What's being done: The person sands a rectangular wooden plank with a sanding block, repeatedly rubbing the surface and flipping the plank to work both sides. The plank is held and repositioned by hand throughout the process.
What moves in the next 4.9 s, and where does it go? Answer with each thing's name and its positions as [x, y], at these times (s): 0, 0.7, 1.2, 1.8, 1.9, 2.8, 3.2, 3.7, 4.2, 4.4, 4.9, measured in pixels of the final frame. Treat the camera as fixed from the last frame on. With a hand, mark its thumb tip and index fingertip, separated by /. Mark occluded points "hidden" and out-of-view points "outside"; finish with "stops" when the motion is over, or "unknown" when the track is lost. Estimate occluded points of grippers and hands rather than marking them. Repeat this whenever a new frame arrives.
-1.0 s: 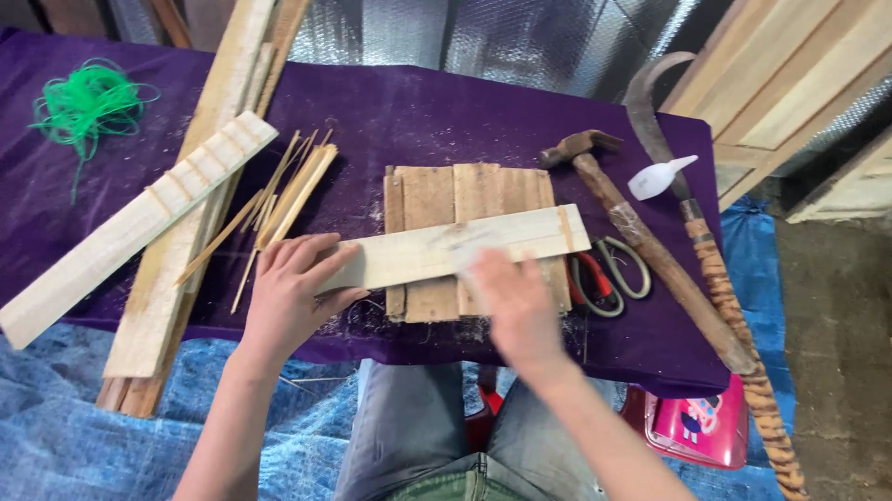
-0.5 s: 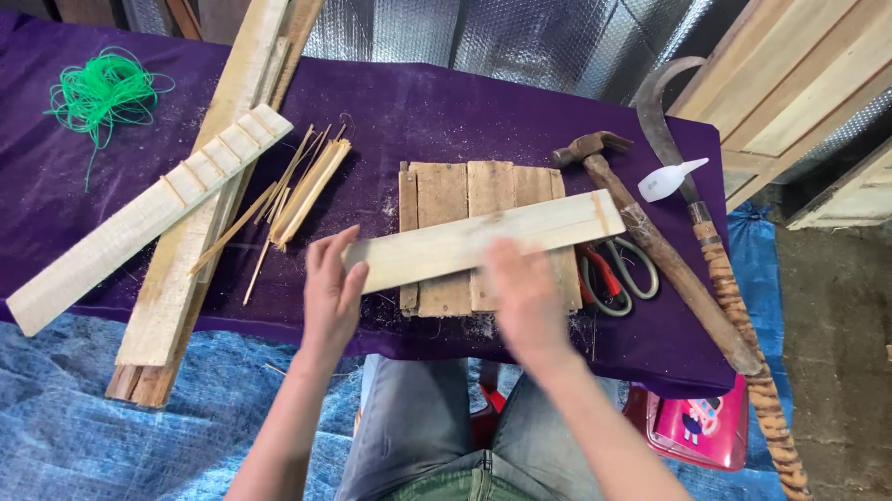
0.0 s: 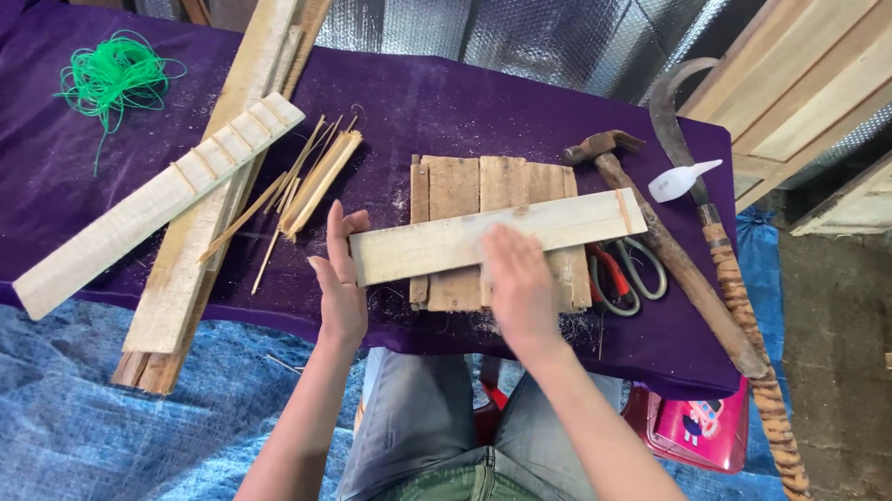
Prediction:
small sandpaper piece, brown with pale backing: [493, 237] [437, 255] [392, 274] [517, 224] [570, 216] [536, 222] [485, 242] [490, 242] [481, 260] [569, 218] [489, 228]
left hand: [307, 261]/[337, 205] [286, 262]/[328, 200] [287, 260]/[328, 202] [292, 254]/[330, 205] [311, 250]/[333, 214] [334, 269]/[294, 246] [226, 307]/[169, 301] unknown
right hand: [501, 269]/[484, 236] [424, 278]/[418, 254] [379, 308]/[356, 288] [515, 251]/[498, 211] [558, 240]/[549, 209] [520, 245]/[502, 214] [477, 267]/[449, 241] [478, 263]/[455, 236] [476, 286]/[454, 267] [552, 254]/[539, 222] [462, 256]/[446, 233]

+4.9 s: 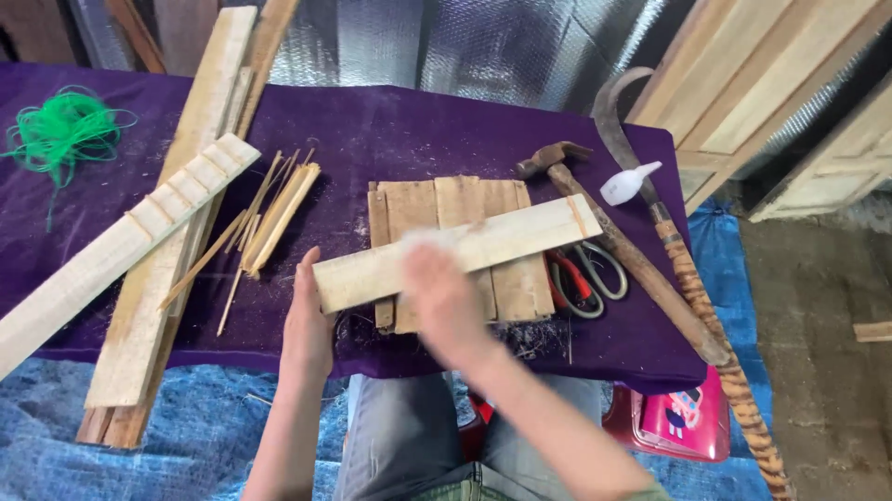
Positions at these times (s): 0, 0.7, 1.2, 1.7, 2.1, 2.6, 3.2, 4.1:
pale wooden plank with one cross strip: [457, 253] [456, 256] [456, 256] [452, 254] [429, 268] [430, 270] [427, 272] [431, 262]
small sandpaper piece, brown with pale backing: [429, 255] [278, 272] [307, 296] stops
thin flat bamboo stick: [203, 260] [203, 260] [203, 260] [203, 260] [203, 260] [203, 260] [218, 245] [266, 235]
left hand: [297, 269]/[315, 248] [249, 278]/[250, 260] [255, 278]/[243, 262] [424, 296]/[418, 256] [390, 299]/[401, 272] [489, 307]/[470, 252] [267, 269]/[257, 251] [268, 265]/[270, 263]
right hand: [417, 281]/[399, 260] [431, 275]/[423, 248] [591, 260]/[593, 247] [596, 228]/[589, 218] [575, 262]/[568, 249] [579, 267]/[570, 251] [582, 267]/[574, 250] [582, 256]/[571, 247]

